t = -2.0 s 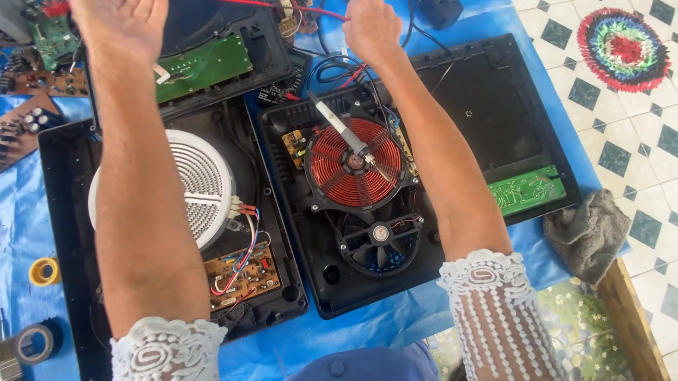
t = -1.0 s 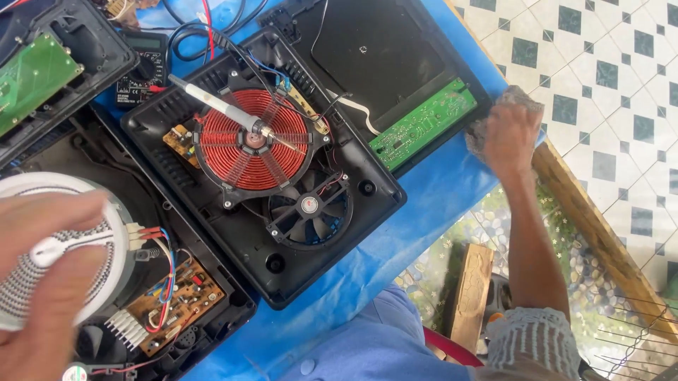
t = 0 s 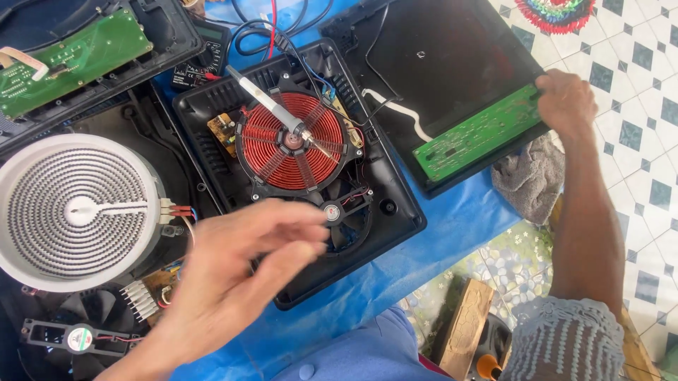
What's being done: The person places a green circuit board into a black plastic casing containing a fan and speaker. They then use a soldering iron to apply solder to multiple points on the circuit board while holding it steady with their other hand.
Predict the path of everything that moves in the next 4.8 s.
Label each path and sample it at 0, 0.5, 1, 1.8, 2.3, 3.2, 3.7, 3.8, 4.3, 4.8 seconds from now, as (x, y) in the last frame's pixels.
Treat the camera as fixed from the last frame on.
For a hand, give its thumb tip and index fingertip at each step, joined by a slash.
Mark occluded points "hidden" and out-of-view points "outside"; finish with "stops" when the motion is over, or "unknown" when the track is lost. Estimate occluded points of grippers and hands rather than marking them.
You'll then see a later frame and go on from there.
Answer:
black cooktop cover with green circuit board: (440, 85) (452, 93) (447, 144) (287, 218) (184, 234) (162, 223) (196, 216) (213, 222) (214, 243) (207, 216)
white and grey soldering iron: (275, 109) (275, 109) (275, 109) (275, 109) (275, 109) (277, 125) (304, 71) (313, 59) hidden hidden
left hand: (309, 247)/(326, 218) (417, 169)/(396, 161) (438, 248)/(426, 221) outside/(241, 321) outside/(148, 322) (100, 362)/(98, 341) (123, 352)/(112, 336) (149, 345)/(147, 309) (150, 369)/(152, 317) (149, 333)/(143, 289)
right hand: (544, 87)/(536, 100) (569, 120)/(581, 120) (553, 178)/(538, 176) (433, 216)/(430, 223) (324, 222)/(336, 227) (275, 139)/(275, 120) (322, 77)/(307, 72) (341, 62)/(327, 64) unknown

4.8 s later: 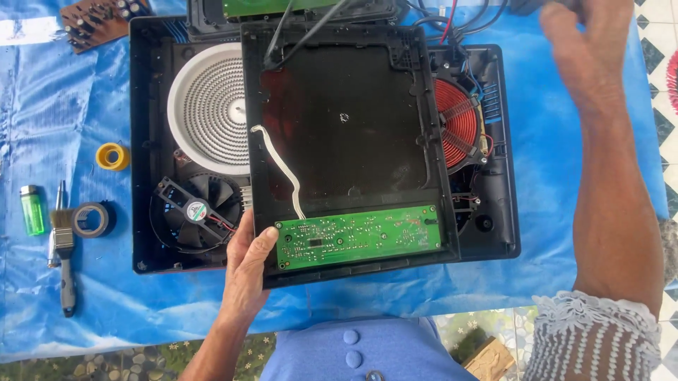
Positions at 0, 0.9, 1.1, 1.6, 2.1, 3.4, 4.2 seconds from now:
black cooktop cover with green circuit board: (347, 157) (350, 155) (347, 153) (345, 154) (350, 154) (342, 121) (342, 121)
white and grey soldering iron: hidden (631, 144) (565, 177) (501, 172) (503, 189) (506, 150) (516, 163)
left hand: (273, 228)/(271, 193) (269, 224)/(259, 189) (268, 223)/(256, 192) (266, 213)/(252, 184) (268, 211)/(256, 182) (178, 246)/(168, 230) (66, 250)/(47, 235)
right hand: (550, 6)/(557, 9) (620, 143)/(604, 142) (523, 188)/(525, 177) (463, 169)/(458, 157) (466, 185)/(458, 177) (518, 152)/(509, 145) (523, 161)/(515, 157)

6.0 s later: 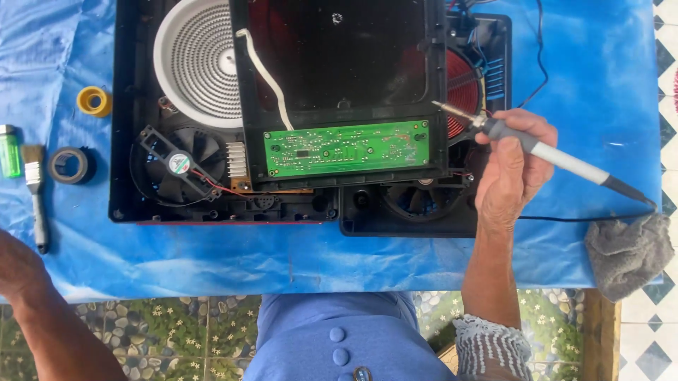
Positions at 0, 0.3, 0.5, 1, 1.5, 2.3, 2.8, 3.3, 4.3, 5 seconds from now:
white and grey soldering iron: (540, 150) (519, 145) (490, 148) (468, 156) (467, 153) (473, 157) (476, 164) (491, 159) (452, 161) (457, 166)
small clear tester screwdriver: hidden (10, 208) (6, 201) (83, 177) hidden hidden hidden hidden hidden hidden
thin piece of solder wire: hidden hidden hidden hidden hidden hidden hidden (357, 144) (414, 148) (411, 149)
right hand: (511, 138)/(510, 121) (482, 136)/(478, 125) (457, 140)/(455, 130) (448, 150)/(451, 138) (449, 147)/(450, 137) (451, 150)/(454, 142) (457, 160)/(457, 152) (441, 150)/(436, 147) (423, 154)/(425, 146) (419, 149)/(427, 152)

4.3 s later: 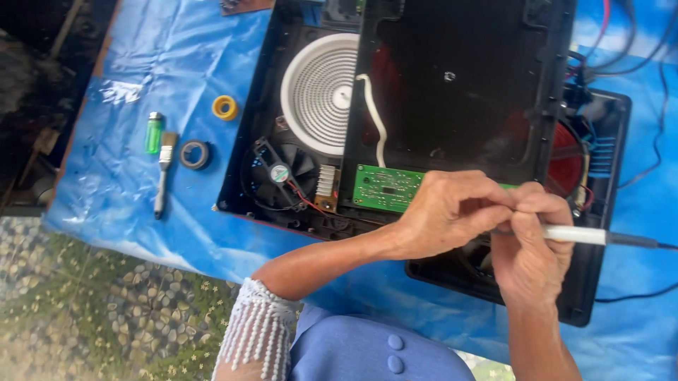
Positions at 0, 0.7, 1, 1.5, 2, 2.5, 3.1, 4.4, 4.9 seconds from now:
white and grey soldering iron: (551, 232) (552, 236) (552, 233) (546, 236) (550, 236) (547, 230) (552, 227) (537, 231) (545, 239)
thin piece of solder wire: (513, 210) (508, 209) (502, 215) (504, 216) (507, 217) (504, 213) (492, 204) (492, 193) (464, 187)
left hand: (508, 211)/(516, 206) (501, 203)/(498, 216) (503, 210)/(499, 218) (511, 214)/(503, 225) (511, 212)/(511, 221) (508, 210)/(506, 216) (482, 202)/(478, 206) (481, 184)/(487, 188) (449, 184)/(447, 184)
right hand: (520, 218)/(524, 210) (512, 209)/(521, 214) (513, 211)/(515, 214) (515, 214)/(511, 214) (517, 214)/(512, 214) (529, 207)/(515, 209) (528, 212)/(522, 189) (511, 206)/(507, 187) (525, 219)/(492, 214)

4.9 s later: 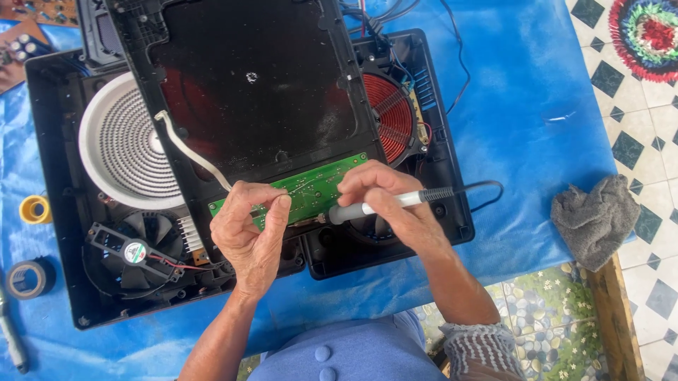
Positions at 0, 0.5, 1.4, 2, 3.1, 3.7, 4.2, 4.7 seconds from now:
white and grey soldering iron: (390, 202) (425, 183) (393, 187) (378, 199) stops
thin piece of solder wire: (303, 187) (292, 198) (280, 193) (273, 199) stops
left hand: (288, 192)/(286, 192) (275, 204)/(277, 207) (266, 200)/(268, 206) (254, 203)/(255, 213) stops
right hand: (362, 195)/(342, 198) (400, 205)/(401, 176) (354, 187)/(370, 172) (339, 199)/(354, 182) stops

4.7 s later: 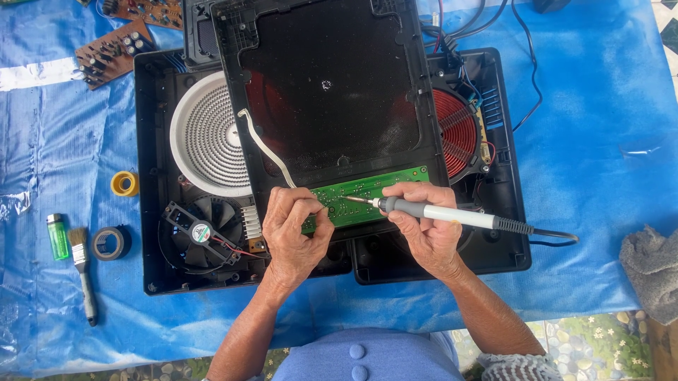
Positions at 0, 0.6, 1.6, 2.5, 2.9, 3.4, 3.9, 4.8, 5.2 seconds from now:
thin piece of solder wire: (334, 201) (335, 202) (336, 208) (335, 210) (336, 216) (336, 216) (336, 216) (335, 217) (331, 219)
left hand: (318, 206)/(320, 215) (318, 207)/(320, 215) (319, 212)/(319, 221) (319, 215)/(319, 222) (321, 220)/(319, 229) (320, 221)/(318, 230) (320, 223)/(317, 231) (319, 222)/(318, 231) (316, 227)/(315, 235)

